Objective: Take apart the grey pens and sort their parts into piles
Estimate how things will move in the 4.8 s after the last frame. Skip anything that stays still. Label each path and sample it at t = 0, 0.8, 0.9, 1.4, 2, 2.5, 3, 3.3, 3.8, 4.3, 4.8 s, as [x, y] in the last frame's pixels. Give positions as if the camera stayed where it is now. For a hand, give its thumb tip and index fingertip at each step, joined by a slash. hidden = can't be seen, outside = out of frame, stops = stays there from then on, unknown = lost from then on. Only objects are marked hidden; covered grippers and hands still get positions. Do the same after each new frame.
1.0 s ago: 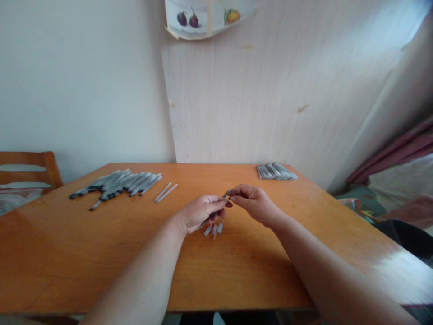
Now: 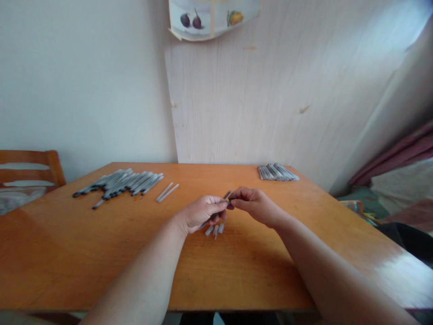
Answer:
right hand: [233, 204]/[229, 203] [232, 199]/[235, 213] [233, 197]/[236, 209] [232, 198]/[236, 211] [232, 199]/[235, 208] [232, 201]/[235, 210] [231, 200]/[234, 211] [234, 196]/[238, 205] [234, 194]/[240, 203] stops

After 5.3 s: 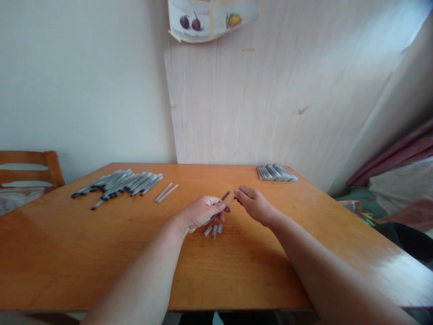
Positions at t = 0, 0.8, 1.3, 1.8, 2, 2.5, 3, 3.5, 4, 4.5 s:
grey pen barrel: [220, 210] [217, 205] [208, 196] [206, 195] [206, 193] [203, 188] [205, 188] [209, 191] stops
small black pen end plug: [235, 198] [230, 189] [215, 178] [211, 176] [210, 174] [193, 171] [193, 175] [195, 177] stops
translucent pen cap: [220, 228] [220, 228] [220, 229] [223, 227] [223, 222] [223, 211] [221, 206] [224, 206] stops
left hand: [228, 203]/[228, 213] [225, 199]/[223, 206] [214, 189]/[214, 193] [212, 188]/[211, 191] [212, 187]/[211, 190] [207, 183]/[204, 187] [209, 184]/[205, 187] [212, 185]/[208, 189] stops
right hand: [235, 191]/[239, 202] [236, 188]/[237, 200] [227, 234]/[219, 232] [227, 229]/[229, 223] [229, 227]/[231, 223] [226, 213]/[230, 217] [222, 209]/[223, 212] [223, 206]/[224, 207] [225, 205]/[225, 209] [227, 205]/[226, 207]

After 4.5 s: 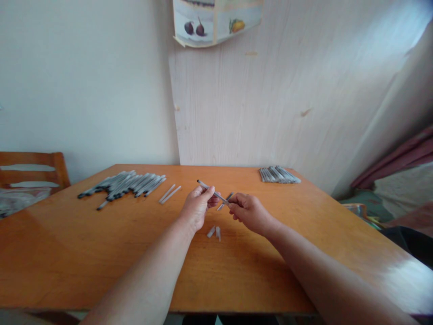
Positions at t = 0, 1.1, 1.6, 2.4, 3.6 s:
grey pen barrel: [214, 192] [212, 191] [231, 178] [281, 170] [278, 173]
small black pen end plug: [198, 181] [194, 181] [217, 167] [272, 161] hidden
translucent pen cap: [229, 205] [231, 201] [243, 188] hidden hidden
right hand: [230, 206]/[229, 209] [231, 202]/[232, 205] [245, 189]/[247, 195] [285, 177]/[285, 183] [279, 177]/[279, 180]

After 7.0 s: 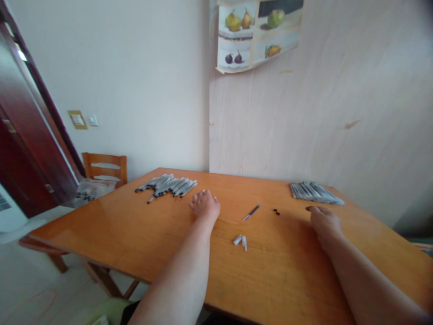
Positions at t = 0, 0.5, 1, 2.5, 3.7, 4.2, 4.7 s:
grey pen barrel: [209, 202] [210, 203] [215, 201] [223, 197] [243, 203] [261, 241] [266, 246]
thin pen ink refill: [252, 213] [252, 213] [252, 213] [266, 227] [289, 199] [280, 203] [278, 204]
left hand: [214, 198]/[211, 194] [213, 202]/[209, 197] [216, 201]/[214, 202] [224, 197]/[223, 197] [241, 195]/[243, 195] [269, 231]/[272, 234] [275, 238]/[278, 241]
right hand: [311, 210]/[307, 209] [308, 208]/[304, 208] [283, 207]/[277, 206] [272, 225]/[268, 225] [286, 201]/[285, 186] [279, 199]/[283, 191] [278, 196]/[284, 194]

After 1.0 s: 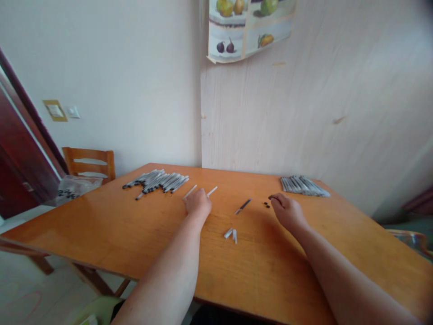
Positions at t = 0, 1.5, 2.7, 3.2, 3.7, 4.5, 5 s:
grey pen barrel: [206, 196] [214, 192] [238, 195] [257, 229] [261, 233] [261, 230] [257, 219]
thin pen ink refill: [244, 207] [256, 221] [278, 192] [270, 197] [267, 198] [263, 202] [254, 204]
left hand: [207, 197]/[205, 197] [215, 192]/[214, 192] [232, 189]/[234, 189] [258, 224]/[261, 227] [264, 231]/[266, 233] [264, 226]/[266, 228] [258, 214]/[261, 216]
right hand: [273, 201]/[268, 200] [262, 218]/[258, 219] [276, 194]/[275, 180] [269, 192]/[273, 184] [268, 190]/[274, 187] [268, 191]/[273, 183] [263, 197]/[260, 186]

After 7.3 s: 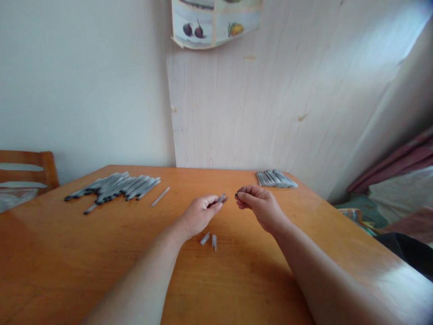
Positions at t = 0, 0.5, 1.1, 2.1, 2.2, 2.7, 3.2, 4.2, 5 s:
grey pen barrel: [211, 206] [214, 209] [214, 210] [215, 211] [215, 211] [216, 212] [217, 214] [217, 213] [215, 211]
small black pen end plug: [237, 195] [232, 197] [232, 199] [231, 203] [231, 203] [231, 205] [231, 206] [232, 207] [230, 202]
left hand: [225, 205]/[229, 200] [228, 209]/[234, 206] [227, 210]/[233, 206] [227, 212]/[234, 210] [228, 212]/[234, 211] [227, 213]/[231, 214] [228, 216]/[230, 217] [227, 215]/[227, 219] [226, 211]/[229, 215]
right hand: [240, 194]/[239, 196] [237, 197]/[234, 199] [235, 199]/[234, 200] [234, 203]/[233, 204] [234, 203]/[232, 204] [233, 203]/[235, 208] [232, 202]/[240, 214] [231, 200]/[239, 211] [234, 201]/[232, 205]

